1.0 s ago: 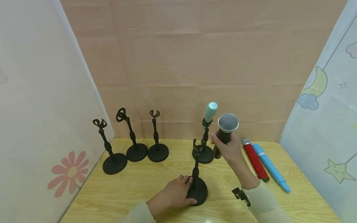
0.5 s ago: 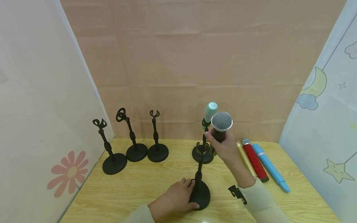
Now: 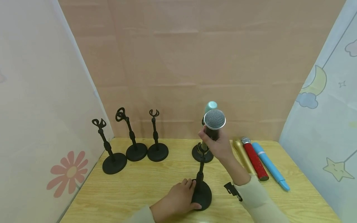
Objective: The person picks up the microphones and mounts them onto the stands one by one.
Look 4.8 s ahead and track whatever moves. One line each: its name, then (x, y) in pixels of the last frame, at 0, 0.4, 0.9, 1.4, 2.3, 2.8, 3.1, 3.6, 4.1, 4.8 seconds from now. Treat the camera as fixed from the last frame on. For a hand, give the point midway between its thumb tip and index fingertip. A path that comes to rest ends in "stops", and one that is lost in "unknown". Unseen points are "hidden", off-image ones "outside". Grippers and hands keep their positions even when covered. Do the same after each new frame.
black microphone with silver mesh head: (212, 130) (210, 131) (206, 137) (205, 135) (206, 139) (206, 141) (207, 143) (206, 144) (206, 142) (205, 141)
right hand: (205, 133) (200, 134) (196, 141) (197, 143) (195, 147) (196, 147) (196, 147) (197, 148) (196, 146) (211, 154)

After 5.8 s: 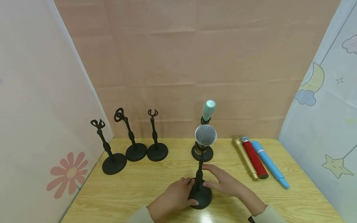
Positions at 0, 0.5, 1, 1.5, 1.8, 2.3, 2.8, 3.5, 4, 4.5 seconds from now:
left hand: (200, 195) (197, 194) (197, 194) (197, 185) (199, 180) (204, 177) stops
right hand: (205, 177) (202, 184) (200, 190) (201, 194) (201, 195) stops

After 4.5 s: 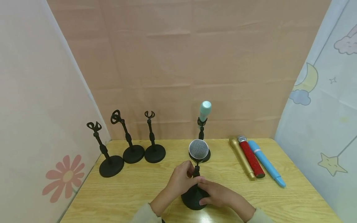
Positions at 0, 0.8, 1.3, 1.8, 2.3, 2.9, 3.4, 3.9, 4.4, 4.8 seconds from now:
black microphone with silver mesh head: (199, 151) (199, 151) (199, 151) (199, 151) (195, 150) (188, 144) (186, 139) (183, 135) (181, 129) (179, 127)
black microphone stand: (196, 185) (196, 185) (196, 184) (196, 183) (194, 180) (189, 173) (187, 167) (184, 160) (182, 155) (181, 152)
left hand: (202, 178) (204, 179) (205, 180) (200, 187) (194, 194) (190, 187) (187, 180) (185, 174) (183, 168) (182, 165)
right hand: (200, 197) (199, 195) (200, 197) (200, 196) (199, 195) (194, 187) (191, 181) (189, 175) (187, 168) (186, 166)

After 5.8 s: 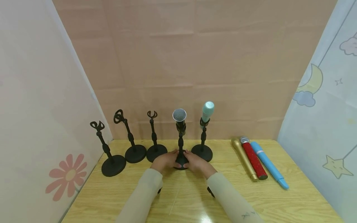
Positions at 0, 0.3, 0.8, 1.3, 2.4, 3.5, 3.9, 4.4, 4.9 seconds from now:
black microphone stand: (155, 139) (155, 139) (155, 139) (155, 139) (155, 139) (155, 139) (155, 141) (154, 144) (154, 147)
left hand: (183, 160) (183, 159) (183, 159) (173, 159) (157, 155) (158, 154) (159, 156) (159, 158) (158, 162)

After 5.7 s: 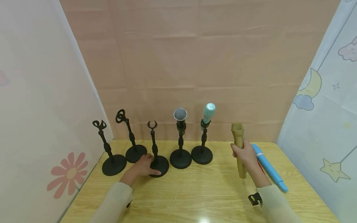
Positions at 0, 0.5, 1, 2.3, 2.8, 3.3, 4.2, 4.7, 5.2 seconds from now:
gold microphone: (240, 151) (238, 149) (236, 149) (230, 147) (225, 144) (222, 142) (217, 140) (216, 138) (212, 134)
black microphone stand: (156, 151) (157, 154) (158, 157) (166, 162) (169, 164) (174, 167) (182, 171) (186, 172) (190, 173)
left hand: (159, 168) (161, 171) (163, 174) (171, 181) (174, 182) (178, 185) (186, 189) (191, 191) (194, 192)
right hand: (237, 145) (235, 145) (233, 147) (226, 146) (222, 142) (219, 140) (214, 141) (212, 139) (208, 136)

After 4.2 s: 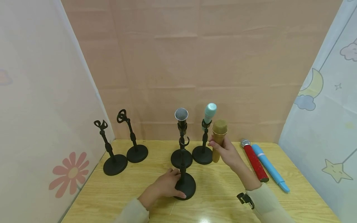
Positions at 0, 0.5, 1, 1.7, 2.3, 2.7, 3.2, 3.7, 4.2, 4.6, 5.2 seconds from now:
gold microphone: (218, 141) (217, 138) (214, 134) (207, 130) (200, 129) (203, 133) (202, 134) (202, 135) (203, 138) (204, 145) (204, 144)
black microphone stand: (183, 171) (187, 172) (191, 173) (194, 173) (197, 173) stops
left hand: (187, 189) (192, 191) (195, 192) (199, 192) (201, 192) stops
right hand: (215, 141) (213, 139) (209, 137) (202, 132) (196, 131) (196, 134) (195, 140) (195, 140) (194, 144) stops

